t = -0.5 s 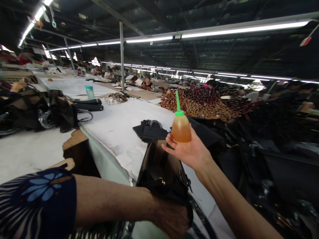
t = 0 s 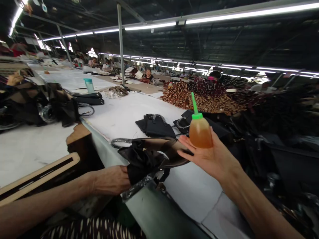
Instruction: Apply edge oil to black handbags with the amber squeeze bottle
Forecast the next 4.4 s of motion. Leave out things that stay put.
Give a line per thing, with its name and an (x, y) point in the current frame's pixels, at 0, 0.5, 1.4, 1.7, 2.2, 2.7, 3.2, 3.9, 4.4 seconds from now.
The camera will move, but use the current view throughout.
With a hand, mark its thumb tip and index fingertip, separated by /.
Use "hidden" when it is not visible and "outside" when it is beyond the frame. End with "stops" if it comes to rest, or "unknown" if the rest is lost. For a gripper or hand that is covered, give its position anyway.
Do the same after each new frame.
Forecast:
black handbag with tan lining: (152, 156) (141, 151) (151, 160) (155, 158) (157, 158) (156, 161) (156, 158) (158, 157) (158, 155)
amber squeeze bottle with green nozzle: (200, 131) (186, 121) (188, 126) (189, 126) (192, 128) (194, 128) (194, 128) (193, 131) (192, 131)
left hand: (129, 184)/(129, 192) (134, 191)/(139, 184) (139, 152)/(139, 157) (138, 141)/(135, 141) (138, 142)/(136, 134) (132, 146)/(136, 145) (148, 149)/(137, 143) (136, 145)/(139, 145) (138, 138)/(142, 137)
right hand: (206, 128)/(189, 129) (194, 117)/(176, 119) (195, 122)/(180, 123) (195, 122)/(181, 123) (197, 124)/(185, 125) (199, 123)/(185, 124) stops

